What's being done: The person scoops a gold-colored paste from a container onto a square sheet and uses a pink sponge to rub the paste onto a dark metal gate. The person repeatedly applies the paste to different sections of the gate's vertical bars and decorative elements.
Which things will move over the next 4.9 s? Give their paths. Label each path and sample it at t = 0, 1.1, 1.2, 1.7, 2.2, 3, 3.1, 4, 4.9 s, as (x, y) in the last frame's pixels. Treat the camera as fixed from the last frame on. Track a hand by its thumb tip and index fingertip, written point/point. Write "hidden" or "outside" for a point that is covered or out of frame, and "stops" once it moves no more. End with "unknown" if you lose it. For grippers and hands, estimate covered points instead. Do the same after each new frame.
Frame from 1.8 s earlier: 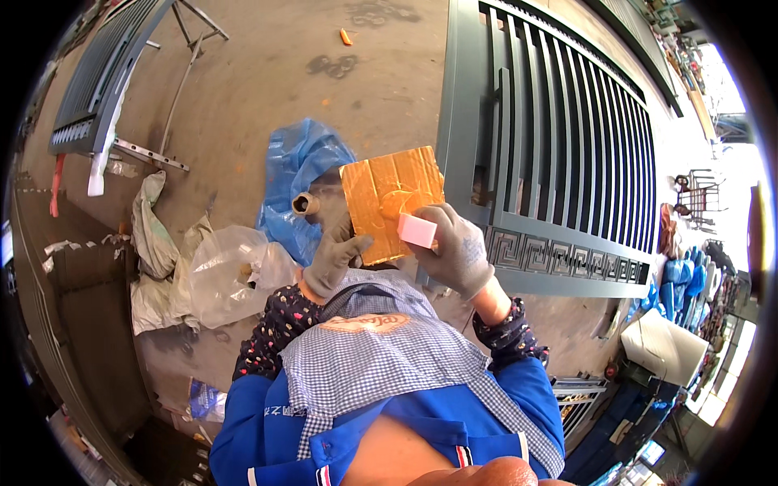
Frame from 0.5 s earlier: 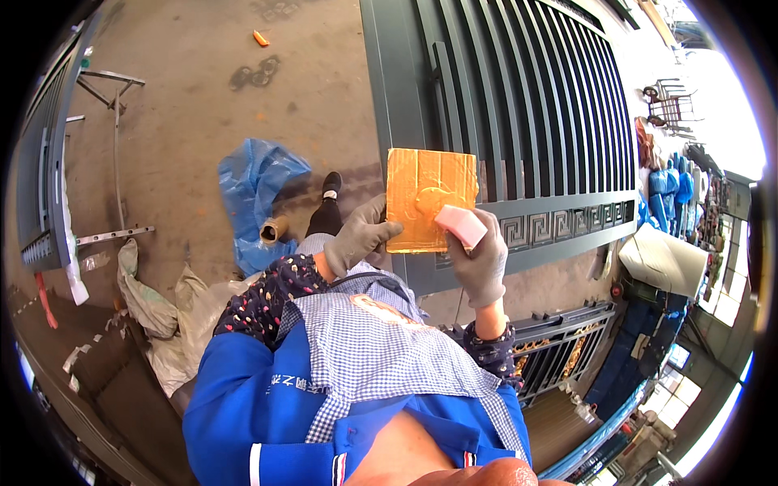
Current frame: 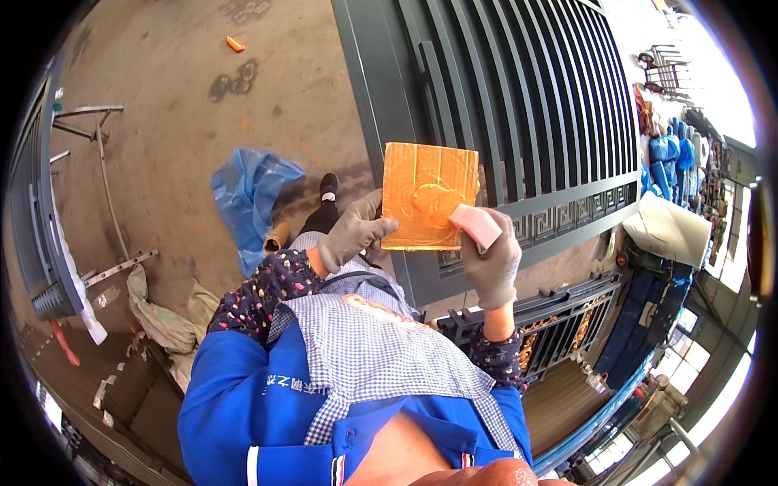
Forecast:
gold-coated square cardboard sheet: (429, 197) (419, 173) (421, 162) (404, 136) (338, 110) (335, 106) (335, 107) (337, 107) (341, 113)
pink sponge block: (475, 225) (470, 191) (458, 181) (472, 148) (446, 47) (443, 58) (448, 70) (438, 33) (469, 112)
left hand: (398, 223)/(408, 197) (390, 201)/(398, 179) (392, 189)/(400, 170) (373, 163)/(380, 148) (316, 141)/(319, 126) (315, 133)/(318, 123) (316, 133)/(317, 123) (318, 134)/(318, 125) (323, 138)/(323, 129)
right hand: (464, 231)/(479, 213) (456, 200)/(470, 179) (449, 189)/(463, 169) (456, 157)/(465, 137) (438, 56)/(439, 40) (440, 67)/(437, 51) (445, 79)/(440, 62) (433, 42)/(431, 28) (468, 120)/(460, 99)

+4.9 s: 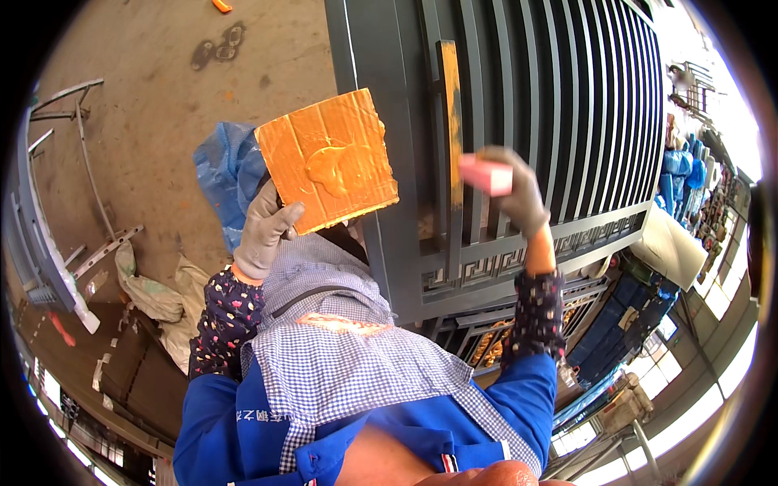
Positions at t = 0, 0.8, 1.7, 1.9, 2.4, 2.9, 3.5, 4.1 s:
gold-coated square cardboard sheet: (327, 160) (328, 158) (332, 161) (330, 166) (333, 174) (344, 192) (352, 203) (354, 204)
pink sponge block: (486, 175) (479, 222) (470, 213) (468, 274) (464, 210) (472, 233) (471, 235) (478, 239)
left hand: (300, 204)/(304, 176) (300, 203)/(304, 176) (302, 204)/(305, 177) (304, 208)/(307, 182) (307, 216)/(309, 189) (318, 234)/(319, 207) (325, 245)/(325, 215) (327, 246)/(327, 214)
right hand: (482, 182)/(480, 156) (486, 226)/(474, 208) (477, 217)/(465, 198) (481, 268)/(461, 254) (471, 214)/(462, 194) (478, 242)/(471, 222) (478, 241)/(468, 225) (480, 242)/(476, 223)

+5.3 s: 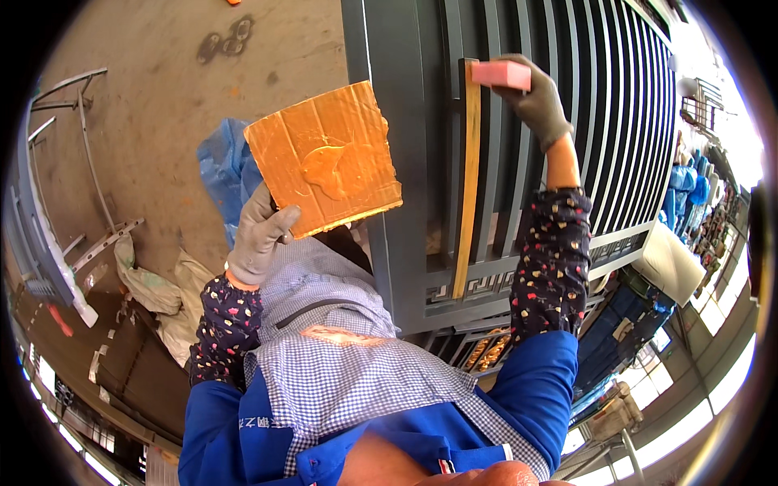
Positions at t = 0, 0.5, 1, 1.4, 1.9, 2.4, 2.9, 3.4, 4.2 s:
gold-coated square cardboard sheet: (325, 159) (329, 166) (331, 169) (336, 176) (349, 217) (402, 292) (402, 302) (406, 291) (384, 202)
pink sponge block: (501, 74) (498, 81) (495, 128) (474, 220) (454, 305) (441, 340) (430, 337) (439, 335) (519, 150)
left hand: (294, 208)/(299, 178) (298, 214)/(303, 183) (300, 215)/(305, 184) (303, 220)/(308, 189) (318, 255)/(322, 222) (374, 319)/(378, 291) (377, 327)/(383, 302) (380, 318)/(387, 288) (353, 243)/(357, 209)
right hand: (492, 86)/(494, 64) (490, 96)/(491, 73) (488, 137)/(488, 116) (484, 226)/(474, 206) (463, 307)/(453, 291) (429, 342)/(443, 333) (422, 340)/(431, 330) (428, 338)/(439, 324) (505, 156)/(515, 136)

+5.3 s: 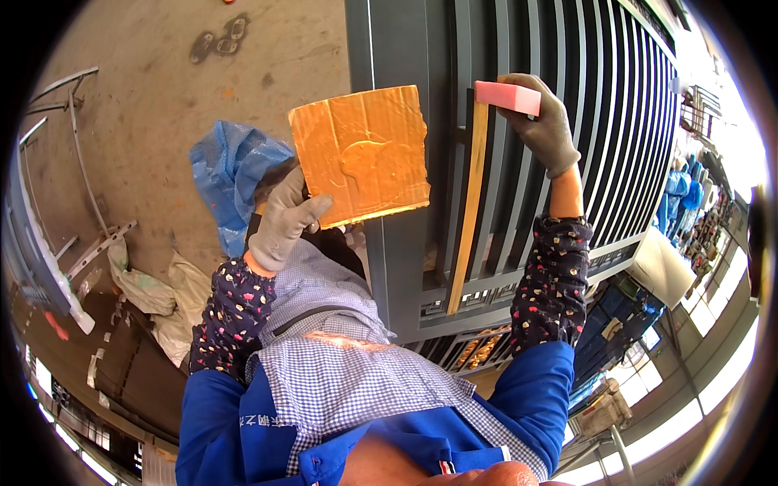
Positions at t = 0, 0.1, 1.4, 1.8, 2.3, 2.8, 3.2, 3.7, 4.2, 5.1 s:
gold-coated square cardboard sheet: (361, 156) (362, 154) (358, 165) (359, 168) (361, 168) (362, 170) (366, 172) (367, 183) (365, 192) (372, 259)
pink sponge block: (507, 97) (507, 106) (510, 140) (498, 204) (508, 155) (505, 159) (500, 141) (480, 255) (486, 199) (471, 269)
left hand: (328, 199)/(332, 166) (329, 198)/(333, 166) (328, 207)/(331, 176) (328, 210)/(332, 177) (329, 211)/(333, 177) (332, 213)/(334, 180) (334, 214)/(337, 180) (336, 224)/(338, 190) (333, 234)/(335, 200) (345, 294)/(344, 260)
right hand: (500, 105)/(502, 82) (503, 116)/(502, 91) (508, 147)/(507, 126) (502, 201)/(497, 180) (505, 160)/(506, 140) (502, 161)/(502, 141) (496, 147)/(497, 126) (481, 254)/(478, 235) (489, 203)/(486, 185) (471, 276)/(472, 261)

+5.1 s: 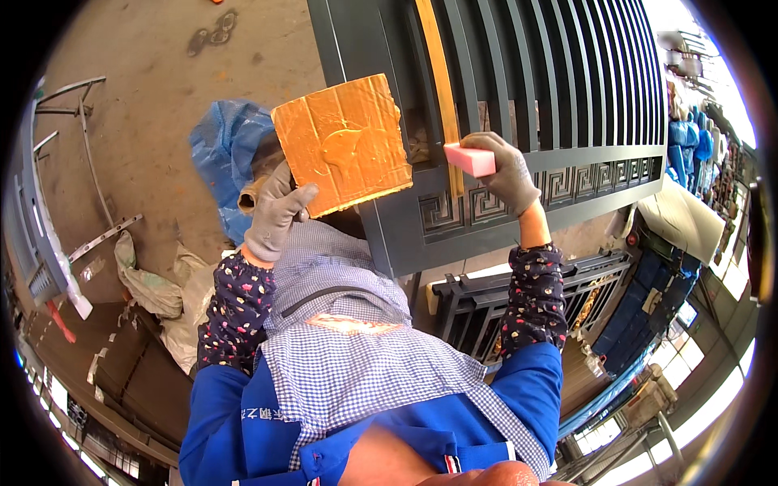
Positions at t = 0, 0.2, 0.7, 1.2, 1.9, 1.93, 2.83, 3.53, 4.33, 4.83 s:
gold-coated square cardboard sheet: (343, 145) (343, 150) (361, 155) (372, 157) (376, 155) (375, 155) (341, 143) (340, 141) (339, 141) (333, 136)
pink sponge block: (470, 159) (474, 207) (475, 214) (393, 191) (454, 203) (464, 198) (479, 212) (470, 191) (474, 231) (467, 100)
left hand: (313, 186)/(315, 157) (315, 192)/(318, 163) (330, 194)/(337, 168) (342, 194)/(349, 170) (344, 191)/(351, 166) (344, 192)/(351, 165) (316, 183)/(320, 158) (315, 184)/(316, 159) (313, 183)/(315, 156) (309, 179)/(309, 153)
right hand: (474, 171)/(468, 147) (480, 210)/(470, 189) (472, 218)/(470, 196) (394, 208)/(394, 173) (433, 218)/(445, 183) (445, 213)/(457, 178) (484, 216)/(474, 196) (480, 198)/(465, 176) (482, 229)/(469, 207) (469, 109)/(460, 88)

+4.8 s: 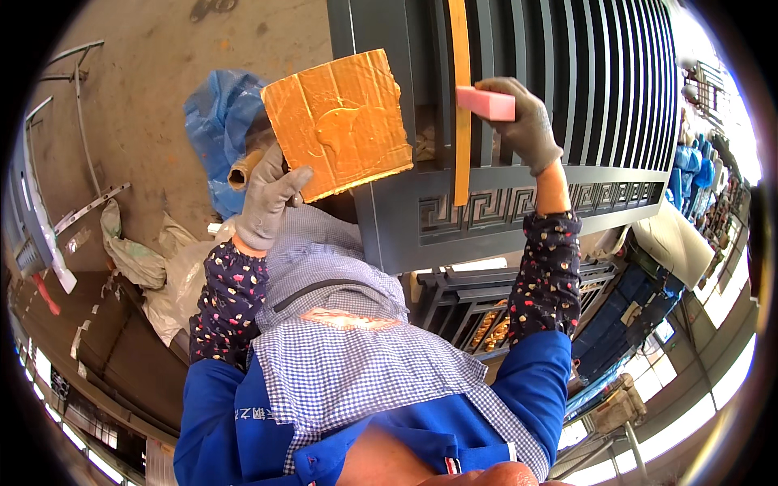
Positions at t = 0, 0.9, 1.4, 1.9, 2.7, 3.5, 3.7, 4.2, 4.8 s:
gold-coated square cardboard sheet: (338, 125) (343, 126) (355, 129) (378, 109) (360, 0) (477, 10) (475, 5) outside outside
pink sponge block: (485, 103) (475, 230) (473, 242) (446, 226) (309, 13) (421, 187) (409, 231) (419, 208) (415, 172)
left hand: (309, 170)/(311, 140) (311, 170)/(315, 141) (318, 170)/(326, 141) (319, 149)/(340, 111) (298, 3)/(316, 5) outside outside outside outside
right hand: (485, 113)/(480, 90) (481, 236)/(472, 213) (481, 245)/(475, 224) (413, 226)/(460, 208) (302, 29)/(345, 5) (420, 175)/(420, 179) (411, 212)/(408, 223) (419, 191)/(420, 211) (416, 150)/(416, 172)

